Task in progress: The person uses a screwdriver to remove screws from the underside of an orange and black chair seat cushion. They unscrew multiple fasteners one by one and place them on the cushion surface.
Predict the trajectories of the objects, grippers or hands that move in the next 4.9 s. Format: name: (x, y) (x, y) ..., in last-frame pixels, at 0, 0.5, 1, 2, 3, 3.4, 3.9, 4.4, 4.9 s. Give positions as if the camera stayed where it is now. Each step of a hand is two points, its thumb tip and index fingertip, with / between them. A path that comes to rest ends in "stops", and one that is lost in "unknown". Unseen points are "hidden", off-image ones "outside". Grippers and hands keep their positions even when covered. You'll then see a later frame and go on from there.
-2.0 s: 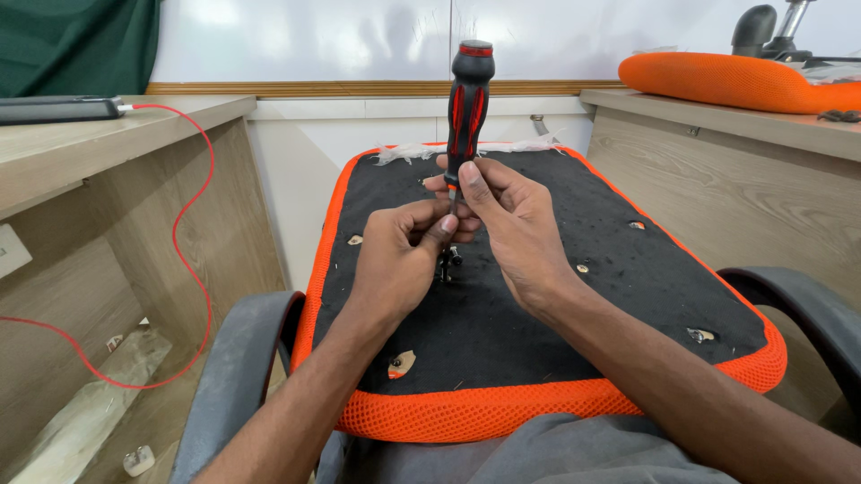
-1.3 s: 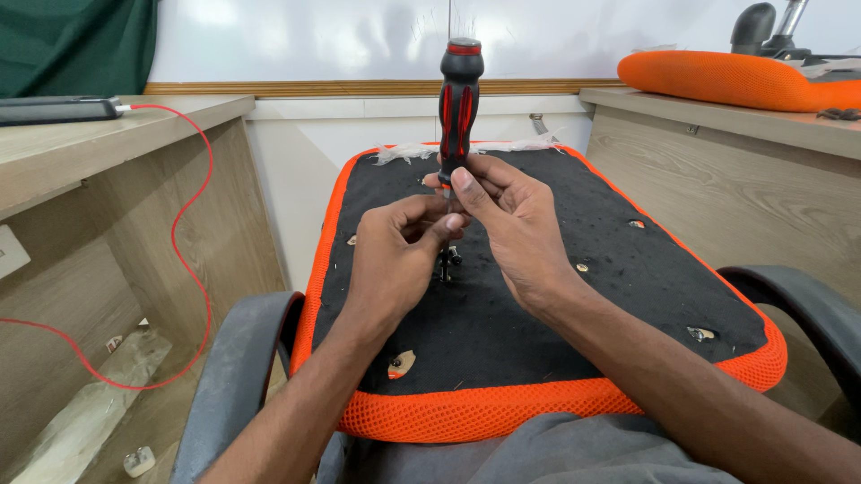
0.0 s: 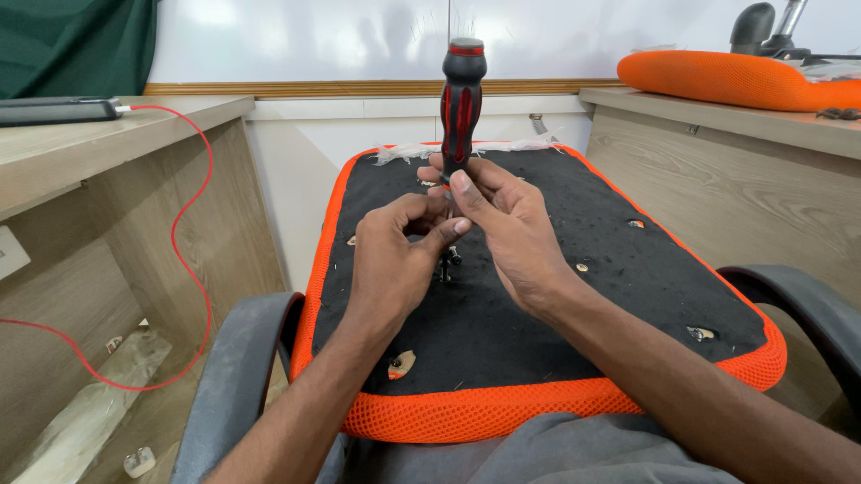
red and black screwdriver: (457, 141) (457, 141) (475, 142) (485, 145) (487, 142) (490, 143) (548, 131) (570, 145) (623, 141)
silver bolt: (444, 270) (445, 270) (448, 270) (447, 267) (447, 267) (449, 270) (431, 259) (416, 250) (401, 241)
left hand: (467, 224)/(456, 213) (460, 215)/(468, 206) (467, 224)/(464, 213) (474, 227)/(464, 224) (474, 229)/(465, 215) (482, 232)/(462, 228) (456, 267)/(452, 255) (442, 248)/(443, 229) (543, 260)/(532, 249)
right hand: (458, 179)/(435, 165) (464, 175)/(441, 176) (474, 171)/(448, 164) (459, 182)/(474, 161) (467, 172)/(466, 145) (478, 164)/(468, 138) (535, 137)/(520, 129) (560, 136)/(551, 151) (609, 146)/(612, 148)

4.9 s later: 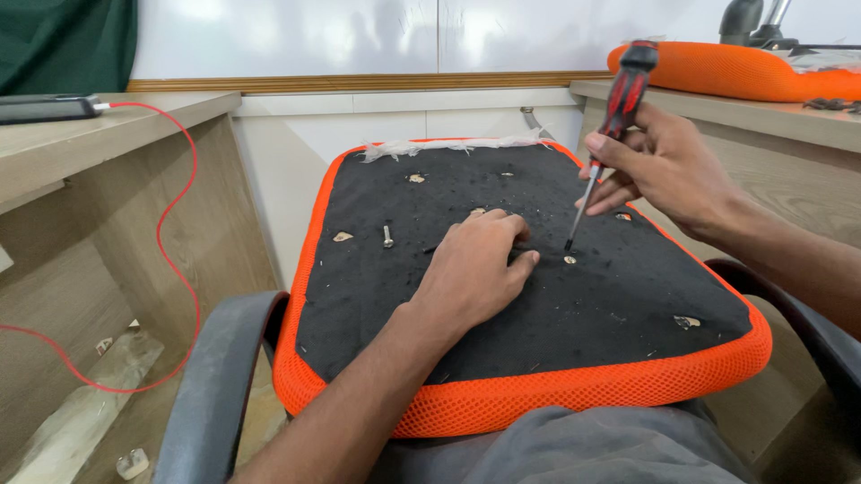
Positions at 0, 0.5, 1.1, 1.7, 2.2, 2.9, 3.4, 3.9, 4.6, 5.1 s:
red and black screwdriver: (611, 132) (617, 142) (616, 144) (627, 144) (619, 147) (613, 146) (615, 145) (611, 144) (612, 144) (625, 144)
left hand: (531, 255)/(520, 244) (575, 252)/(570, 246) (584, 245)/(577, 244) (564, 264)/(567, 235) (552, 254)/(565, 238) (582, 251)/(569, 252) (580, 251)/(571, 248) (576, 254)/(570, 250) (574, 265)/(563, 258) (572, 267)/(563, 258)
right hand: (596, 137)/(600, 140) (596, 159)/(608, 149) (593, 165)/(606, 151) (600, 165)/(613, 149) (587, 173)/(607, 146) (600, 153)/(595, 131) (615, 144)/(605, 132) (613, 148)/(604, 126) (609, 148)/(604, 121) (617, 148)/(617, 125)

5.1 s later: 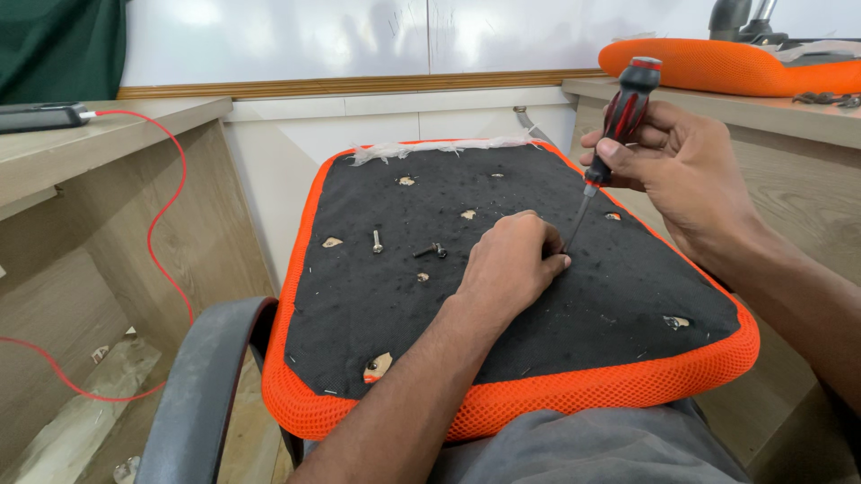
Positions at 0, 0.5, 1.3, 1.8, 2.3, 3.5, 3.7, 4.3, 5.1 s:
right hand: (604, 146)/(604, 123) (599, 153)/(601, 134) (601, 144)/(595, 113) (598, 142)/(610, 126) (600, 147)/(600, 130) (590, 151)/(594, 125) (587, 157)/(596, 129) (596, 146)/(599, 121) (599, 135)/(606, 110)

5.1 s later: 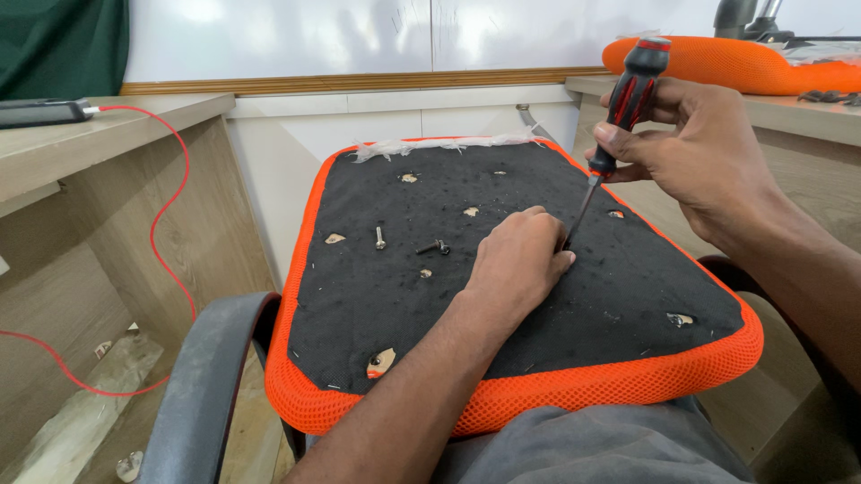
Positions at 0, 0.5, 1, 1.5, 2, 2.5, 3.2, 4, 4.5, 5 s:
red and black screwdriver: (618, 129) (615, 132) (612, 132) (611, 137) (616, 131) (613, 136) (599, 139) stops
right hand: (605, 131)/(612, 106) (597, 138)/(606, 111) (591, 142)/(605, 117) (592, 149)/(609, 121) (597, 143)/(611, 116) (593, 148)/(607, 125) (594, 146)/(591, 123) (595, 147)/(595, 122) (602, 145)/(591, 121) (601, 141)/(594, 120)

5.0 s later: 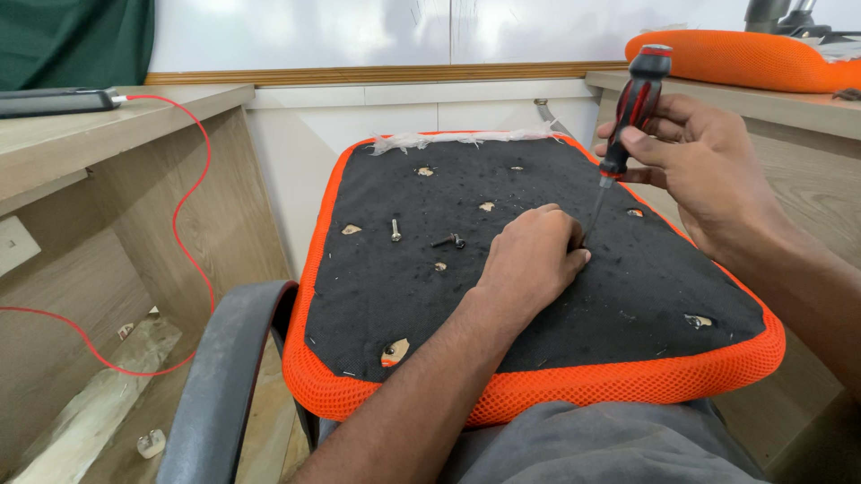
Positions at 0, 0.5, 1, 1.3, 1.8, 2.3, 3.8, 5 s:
red and black screwdriver: (626, 132) (625, 132) (628, 131) (631, 129) (633, 125) (639, 127) stops
right hand: (627, 134)/(621, 113) (613, 145)/(621, 122) (618, 143)/(623, 118) (619, 140)/(630, 105) (624, 140)/(628, 109) (631, 132)/(637, 82) (615, 144)/(637, 106) (627, 138)/(633, 108)

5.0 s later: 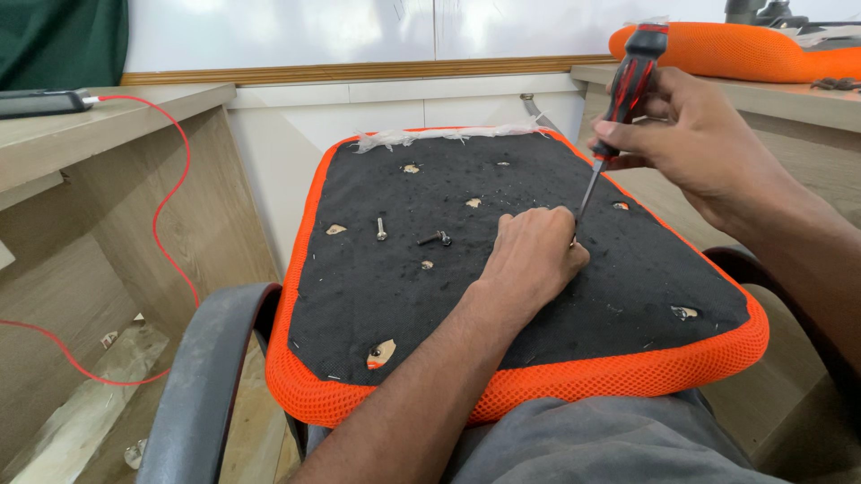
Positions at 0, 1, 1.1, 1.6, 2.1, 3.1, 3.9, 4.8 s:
right hand: (606, 131)/(611, 101) (609, 115)/(618, 64) (617, 111)/(616, 72) (628, 94)/(610, 78) (614, 111)/(620, 62) (606, 118)/(613, 68) (615, 106)/(614, 78) (623, 109)/(621, 68)

